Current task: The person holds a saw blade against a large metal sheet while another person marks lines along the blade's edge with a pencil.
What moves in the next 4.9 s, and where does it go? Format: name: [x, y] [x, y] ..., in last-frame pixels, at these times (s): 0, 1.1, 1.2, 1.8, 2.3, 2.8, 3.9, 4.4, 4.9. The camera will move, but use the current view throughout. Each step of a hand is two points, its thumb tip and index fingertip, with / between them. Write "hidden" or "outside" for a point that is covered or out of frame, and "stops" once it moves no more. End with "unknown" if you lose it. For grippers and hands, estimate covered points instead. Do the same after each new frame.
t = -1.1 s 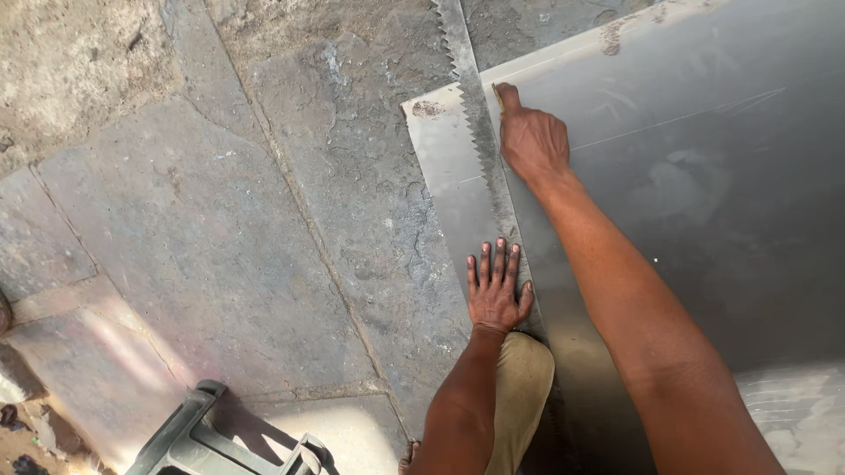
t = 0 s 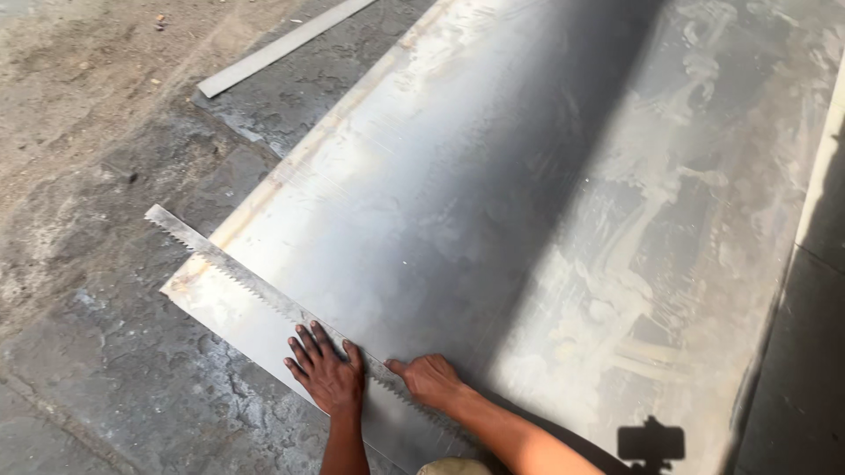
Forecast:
long toothed saw blade: [363, 363] [498, 359] [497, 359] [431, 336] [430, 336] [428, 338] [363, 337] [336, 365] [361, 348]
small yellow and black marking tool: hidden hidden hidden outside outside outside [352, 237] hidden hidden
left hand: [346, 340]/[313, 321] [411, 251]/[371, 223] [413, 254]/[368, 228] [402, 264]/[349, 239] [401, 262]/[351, 235] [388, 266]/[349, 245] [360, 317]/[322, 292] [347, 367]/[315, 343] [340, 314]/[312, 289]
right hand: [421, 374]/[394, 363] outside outside outside/[609, 472] outside outside [363, 244]/[355, 235] [235, 237]/[208, 226] outside/[495, 465]

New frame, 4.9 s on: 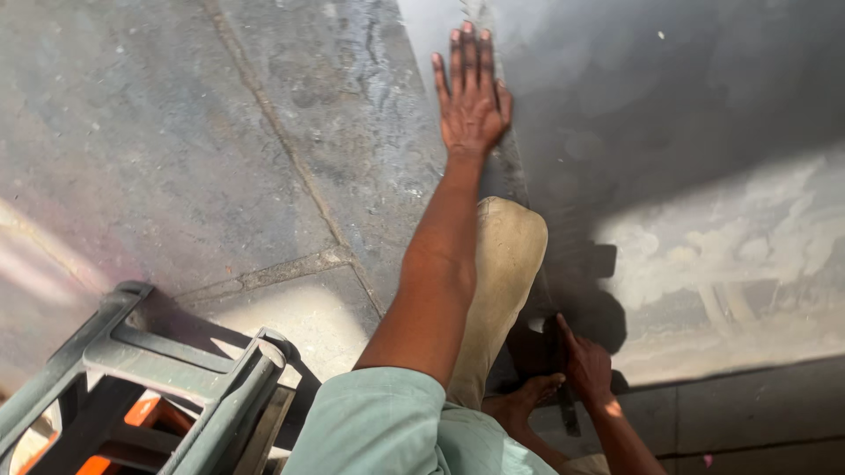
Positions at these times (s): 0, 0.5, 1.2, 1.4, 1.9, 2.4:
long toothed saw blade: [502, 139] [551, 196] [610, 266] [626, 298] [728, 278] outside
right hand: [565, 339]/[559, 307] [633, 306]/[628, 275] [616, 441]/[629, 429] [607, 432]/[622, 431] [573, 449]/[561, 442] [655, 450]/[636, 448]

